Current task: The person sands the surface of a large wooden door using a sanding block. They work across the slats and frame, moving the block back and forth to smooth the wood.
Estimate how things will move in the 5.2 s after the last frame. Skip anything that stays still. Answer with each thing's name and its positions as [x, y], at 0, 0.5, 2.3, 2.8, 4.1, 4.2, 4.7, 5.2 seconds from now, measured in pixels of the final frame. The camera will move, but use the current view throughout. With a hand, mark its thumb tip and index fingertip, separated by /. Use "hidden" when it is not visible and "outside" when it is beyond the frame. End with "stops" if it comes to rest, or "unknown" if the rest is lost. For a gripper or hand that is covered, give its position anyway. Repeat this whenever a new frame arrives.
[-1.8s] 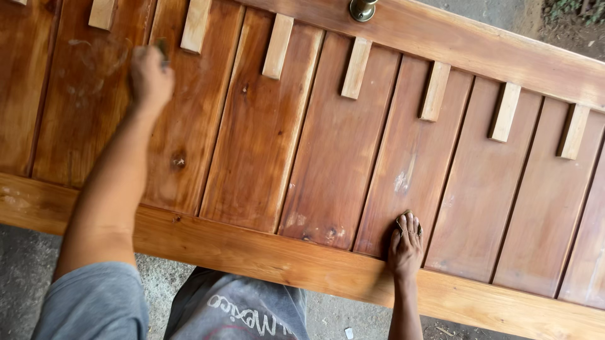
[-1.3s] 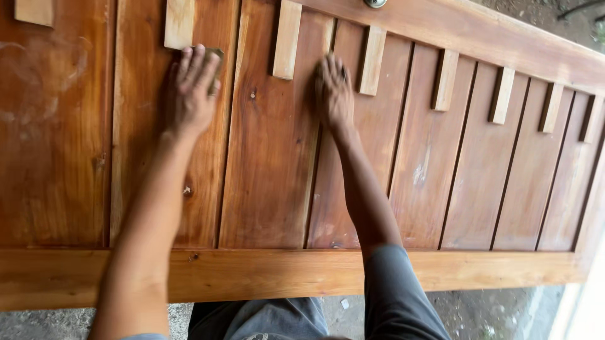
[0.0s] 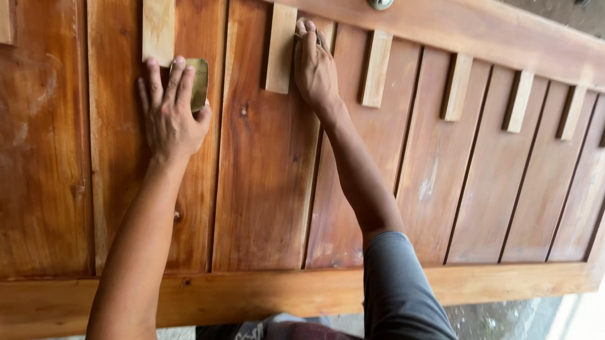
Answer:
yellow-backed sandpaper sheet: [192, 82] [190, 84] [194, 83] [202, 81] [174, 75] [173, 76] [167, 78] [176, 83]
folded sandpaper piece: [313, 38] [333, 31] hidden [402, 69] [449, 57] [428, 54] [412, 49] [386, 59]
left hand: [204, 104]/[189, 68] [199, 103]/[187, 70] [204, 102]/[191, 68] [213, 104]/[199, 69] [185, 96]/[177, 68] [183, 95]/[175, 69] [177, 95]/[168, 68] [185, 100]/[176, 70]
right hand: [312, 62]/[309, 34] [329, 38]/[319, 18] unknown

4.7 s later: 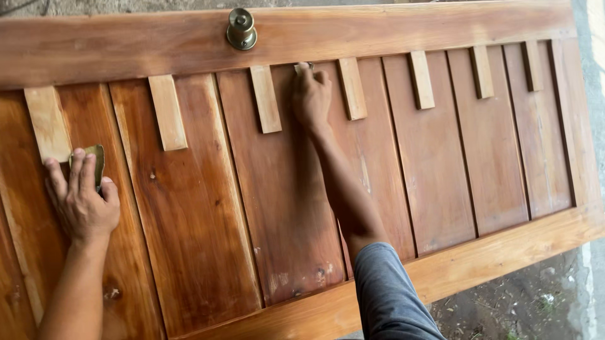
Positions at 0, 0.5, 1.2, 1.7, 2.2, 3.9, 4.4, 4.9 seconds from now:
yellow-backed sandpaper sheet: [91, 166] [94, 168] [101, 166] [96, 165] [88, 169] hidden hidden [128, 177]
folded sandpaper piece: [303, 70] [287, 85] [278, 141] [330, 135] [323, 195] [286, 261] [282, 238] [277, 238]
right hand: [309, 76]/[306, 60] [288, 88]/[280, 73] [290, 149]/[276, 139] [333, 145]/[328, 132] [315, 208]/[317, 187] [278, 264]/[276, 242] [272, 260]/[272, 238] [269, 261]/[272, 240]

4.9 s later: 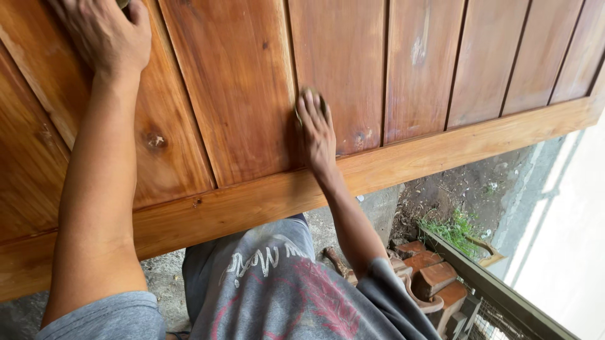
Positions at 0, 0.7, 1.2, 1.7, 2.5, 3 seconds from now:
yellow-backed sandpaper sheet: [123, 4] outside outside outside outside outside
folded sandpaper piece: [310, 103] [298, 92] outside outside [281, 63] [286, 118]
left hand: [131, 8]/[114, 2] outside outside outside [40, 122]/outside [274, 125]/[275, 118]
right hand: [300, 128]/[304, 105] [293, 113]/[289, 87] outside outside [282, 76]/[278, 65] [303, 110]/[293, 105]

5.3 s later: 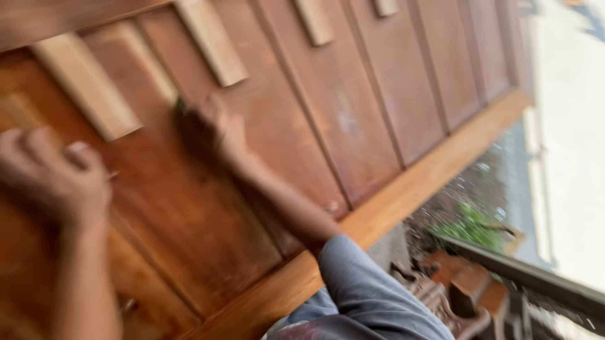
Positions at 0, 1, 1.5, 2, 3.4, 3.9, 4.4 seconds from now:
folded sandpaper piece: [183, 109] [151, 51] [168, 80] [134, 22] [235, 173] [274, 241] [261, 217]
left hand: [69, 160]/[51, 147] [79, 136]/[42, 122] [76, 139]/[38, 124] [81, 141]/[41, 127] [81, 144]/[30, 132] [84, 150]/[64, 151] [74, 145]/[46, 139]
right hand: [192, 103]/[184, 94] [149, 54]/[151, 47] [159, 65]/[160, 63] [151, 43]/[157, 46] [227, 178]/[227, 166] [273, 236]/[269, 229] [269, 232]/[268, 223]

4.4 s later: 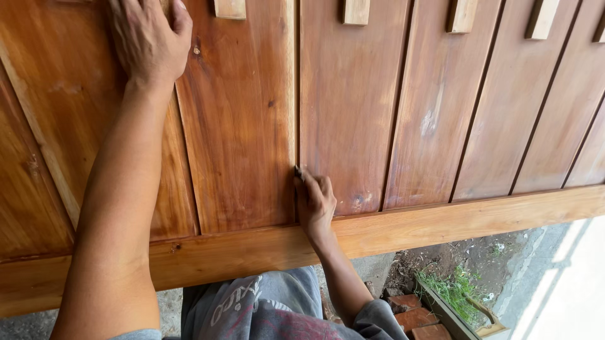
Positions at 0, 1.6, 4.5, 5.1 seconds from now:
folded sandpaper piece: [299, 173] hidden [457, 103] [468, 67]
left hand: [174, 13]/outside [177, 8]/outside [158, 41]/outside [189, 16]/outside
right hand: [298, 191]/[303, 182] outside [458, 104]/[457, 105] [475, 52]/[471, 59]

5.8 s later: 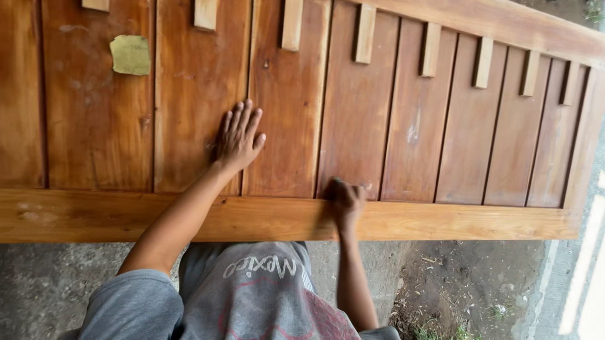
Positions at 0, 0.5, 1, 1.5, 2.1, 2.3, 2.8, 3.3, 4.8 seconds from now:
yellow-backed sandpaper sheet: [130, 55] [130, 55] [130, 55] [130, 55] [130, 55] [130, 55] [130, 55] [150, 91] outside
folded sandpaper piece: [337, 185] [271, 186] [290, 202] [300, 191] [273, 179] [268, 180] [246, 185] [245, 186] [271, 154]
left hand: [266, 133]/[259, 103] [281, 191]/[277, 191] [289, 198]/[286, 197] [293, 187]/[296, 187] [274, 190]/[273, 173] [263, 191]/[263, 169] [182, 124]/[175, 100] [152, 93]/[155, 78] [168, 24]/[166, 2]
right hand: [338, 186]/[337, 180] [276, 194]/[275, 181] [299, 197]/[295, 188] [312, 189]/[319, 175] [283, 197]/[279, 181] [269, 198]/[266, 181] [246, 196]/[246, 173] [238, 193]/[244, 172] [265, 156]/[275, 141]

